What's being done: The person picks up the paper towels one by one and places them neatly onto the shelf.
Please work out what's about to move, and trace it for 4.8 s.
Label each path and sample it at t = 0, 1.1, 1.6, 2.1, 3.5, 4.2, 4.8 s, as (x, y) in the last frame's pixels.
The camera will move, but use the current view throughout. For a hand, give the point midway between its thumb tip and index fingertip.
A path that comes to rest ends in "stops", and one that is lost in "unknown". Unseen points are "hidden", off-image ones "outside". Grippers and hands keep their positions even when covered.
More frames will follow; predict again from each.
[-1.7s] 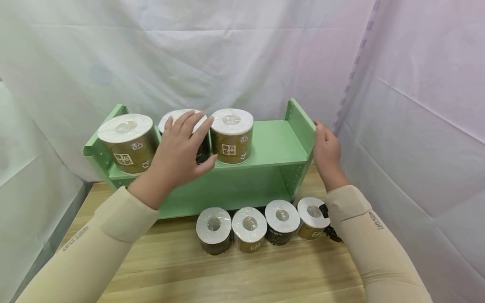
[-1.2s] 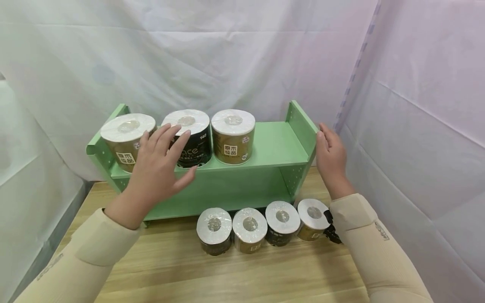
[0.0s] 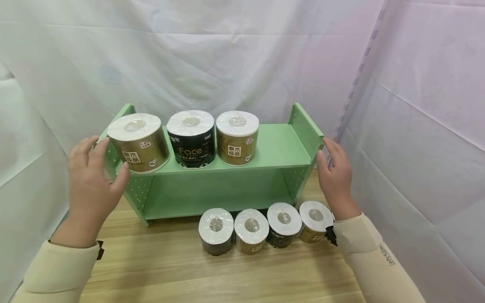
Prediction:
left hand: (112, 152) (83, 138) (86, 133) (96, 138) (98, 142) (99, 129) (95, 127)
right hand: (324, 145) (299, 169) (285, 176) (274, 181) (231, 203) (219, 209) (211, 221)

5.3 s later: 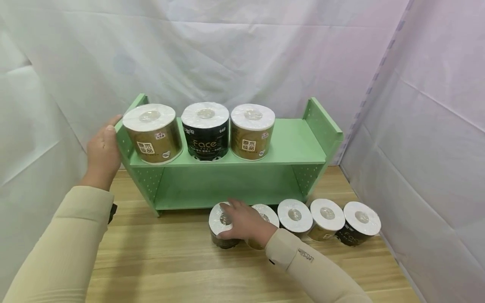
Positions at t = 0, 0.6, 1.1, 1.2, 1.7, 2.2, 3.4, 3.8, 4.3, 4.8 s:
black-wrapped paper roll: (226, 225) (226, 225) (225, 225) (225, 224) (225, 224) (224, 222) (220, 216) (222, 214) (230, 209) (246, 203)
right hand: (218, 221) (217, 224) (216, 224) (216, 224) (216, 223) (215, 222) (213, 216) (216, 214) (227, 209) (245, 202)

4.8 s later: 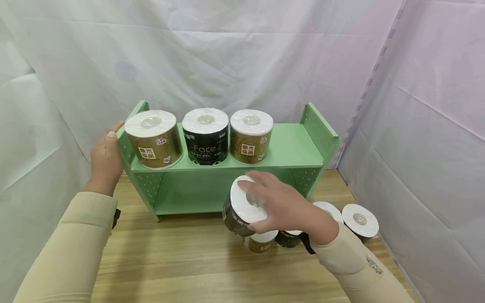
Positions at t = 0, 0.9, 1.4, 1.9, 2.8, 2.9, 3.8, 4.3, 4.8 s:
black-wrapped paper roll: (246, 205) (278, 182) (288, 167) (295, 156) (295, 138) stops
right hand: (245, 205) (279, 179) (290, 162) (298, 151) (293, 130) (292, 129) (293, 124) stops

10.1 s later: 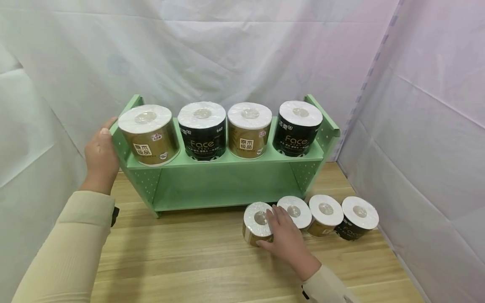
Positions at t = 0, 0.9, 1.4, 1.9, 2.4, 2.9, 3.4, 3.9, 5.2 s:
gold-wrapped paper roll: (259, 224) (258, 224) (257, 223) (255, 224) (254, 224) (254, 223) (254, 223) (254, 222) (239, 221)
right hand: (263, 228) (263, 225) (262, 225) (261, 225) (259, 225) (258, 224) (258, 224) (257, 222) (243, 219)

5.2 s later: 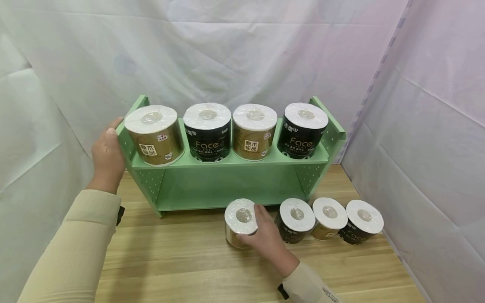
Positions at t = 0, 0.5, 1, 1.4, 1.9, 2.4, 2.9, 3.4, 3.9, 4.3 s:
gold-wrapped paper roll: (242, 222) (233, 217) (223, 213) (212, 208) (203, 200) (196, 196) (192, 190) (186, 186) (182, 185) (180, 186)
right hand: (246, 221) (237, 214) (226, 210) (215, 205) (205, 198) (198, 192) (192, 186) (185, 181) (182, 180) (180, 183)

